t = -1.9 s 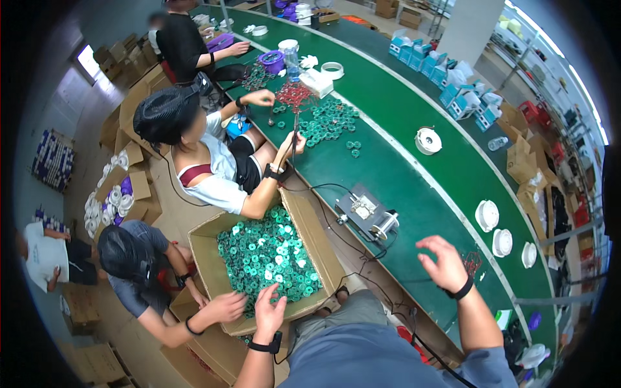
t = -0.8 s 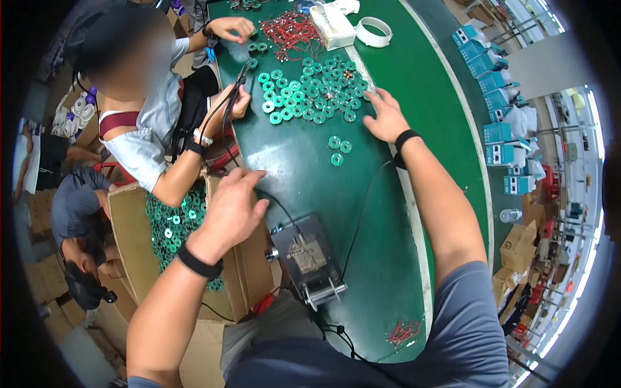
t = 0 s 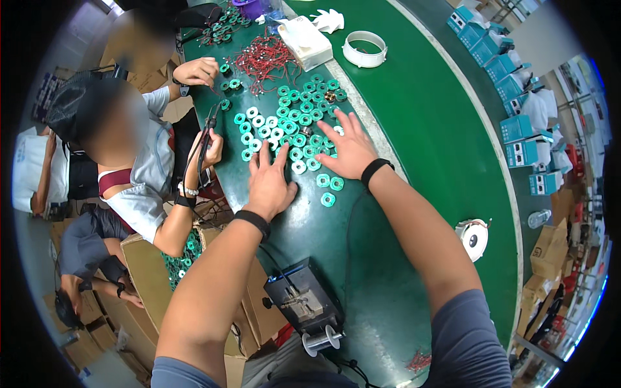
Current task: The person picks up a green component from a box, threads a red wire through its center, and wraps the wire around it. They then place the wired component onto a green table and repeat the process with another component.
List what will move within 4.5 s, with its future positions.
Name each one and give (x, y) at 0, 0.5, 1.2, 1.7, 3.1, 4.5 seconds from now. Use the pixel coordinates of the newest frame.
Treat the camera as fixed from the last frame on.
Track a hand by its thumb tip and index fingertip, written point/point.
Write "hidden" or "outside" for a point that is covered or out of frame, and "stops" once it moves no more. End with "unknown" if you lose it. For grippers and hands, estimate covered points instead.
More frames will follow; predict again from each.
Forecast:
bunch of green ring components: (277, 147) (290, 182) (295, 198) (295, 199) (289, 208) (183, 344)
bunch of green ring components: (336, 134) (336, 153) (343, 163) (351, 167) (352, 165) (381, 211)
left hand: (288, 186)/(283, 147) (300, 220)/(298, 178) (300, 230)/(307, 186) (302, 226)/(304, 192) (301, 230)/(295, 202) (201, 347)/(184, 333)
right hand: (320, 157)/(323, 122) (322, 193)/(318, 158) (351, 194)/(328, 161) (360, 197)/(335, 167) (356, 193)/(340, 159) (388, 224)/(381, 198)

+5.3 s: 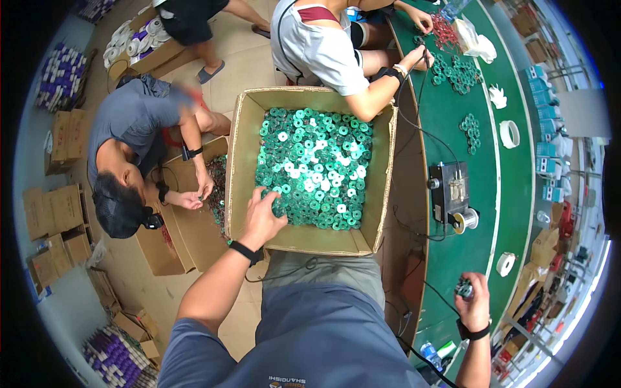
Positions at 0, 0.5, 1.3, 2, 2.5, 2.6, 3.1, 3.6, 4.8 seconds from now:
bunch of green ring components: (276, 207) (285, 142) hidden hidden hidden hidden hidden hidden hidden
bunch of green ring components: (465, 288) (404, 284) (323, 214) (278, 120) hidden hidden hidden hidden hidden
left hand: (283, 216)/(277, 196) (295, 160)/(293, 141) (252, 215)/(237, 193) (251, 216)/(232, 198) stops
right hand: (463, 297)/(465, 276) (403, 294)/(401, 270) (331, 229)/(309, 208) (282, 131)/(271, 118) (284, 130)/(278, 112) (286, 128)/(282, 110) (299, 126)/(298, 115) (295, 133)/(300, 129) (276, 139)/(275, 134)

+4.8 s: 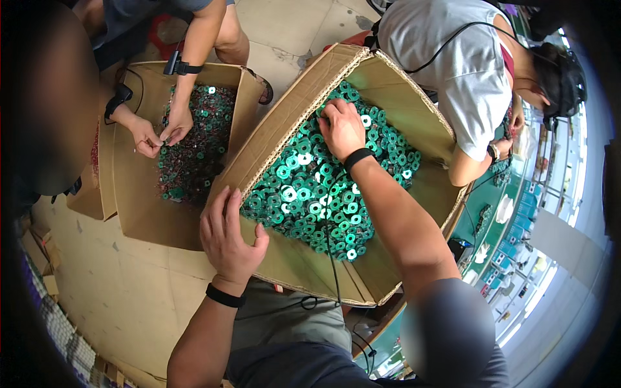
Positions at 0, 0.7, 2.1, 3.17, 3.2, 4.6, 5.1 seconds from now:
right hand: (321, 121)/(325, 115) (302, 124)/(306, 115) (323, 234)/(328, 207) (480, 286)/(489, 275) (482, 276)/(491, 265) (462, 234)/(477, 220) (462, 227)/(476, 215)

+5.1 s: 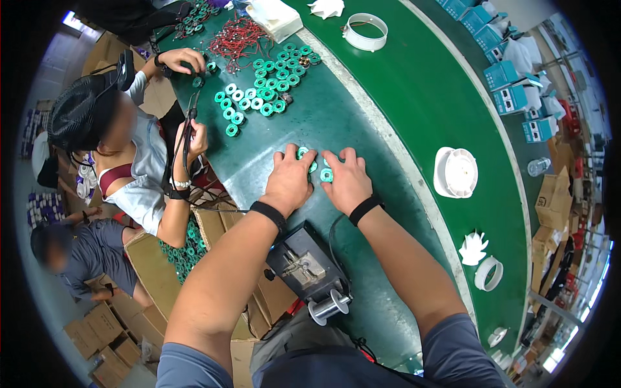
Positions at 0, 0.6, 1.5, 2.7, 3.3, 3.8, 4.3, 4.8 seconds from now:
bunch of green ring components: (305, 160) (310, 159) (308, 167) (299, 170) (215, 274) (172, 351) (178, 360) (182, 356)
bunch of green ring components: (333, 172) (334, 167) (339, 170) (340, 175) (392, 227) outside (226, 344) (239, 288)
left hand: (306, 188)/(314, 152) (318, 175)/(316, 149) (308, 180)/(309, 161) (301, 186)/(305, 162) (228, 278)/(213, 251) (186, 350)/(168, 335) (192, 361)/(177, 349) (195, 358)/(181, 345)
right hand: (328, 187)/(326, 153) (336, 184)/(329, 152) (331, 183)/(331, 152) (343, 182)/(329, 162) (397, 233)/(387, 202) outside (237, 348)/(216, 335) (247, 297)/(234, 280)

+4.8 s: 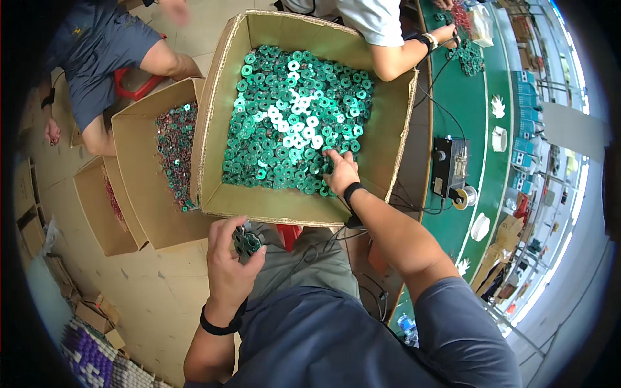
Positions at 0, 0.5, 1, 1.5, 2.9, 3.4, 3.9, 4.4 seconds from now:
bunch of green ring components: (246, 242) (237, 238) (242, 235) (242, 238) (338, 150) hidden hidden hidden
bunch of green ring components: (332, 165) (316, 178) (319, 181) (307, 179) hidden hidden hidden hidden
left hand: (260, 250)/(245, 219) (247, 247)/(233, 216) (248, 246)/(235, 217) (251, 247)/(242, 216) (336, 167)/(345, 140) (340, 169)/(343, 143) (344, 156)/(338, 150) (339, 121)/(329, 120)
right hand: (330, 180)/(325, 154) (324, 185)/(308, 186) (319, 195)/(310, 196) (316, 193)/(295, 190) (419, 248)/(428, 232) (440, 213)/(452, 208) (440, 218)/(451, 217) (440, 220)/(439, 222)

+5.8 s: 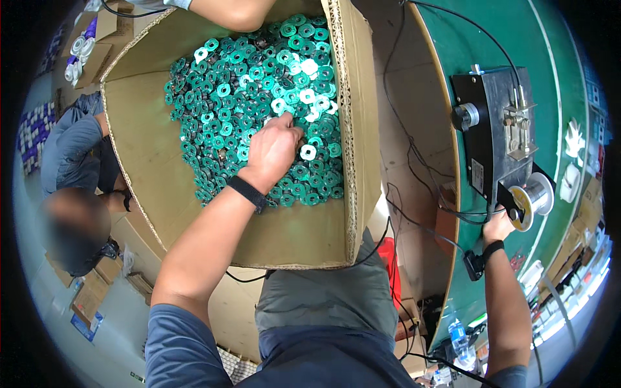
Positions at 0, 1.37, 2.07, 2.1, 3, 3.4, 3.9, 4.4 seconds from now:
left hand: (298, 144)/(296, 139) (301, 136)/(299, 124) (312, 171)/(305, 160) (309, 168)/(303, 154) (295, 146)/(290, 144) (296, 144)/(292, 143) (298, 158)/(296, 147) (312, 179)/(311, 170)

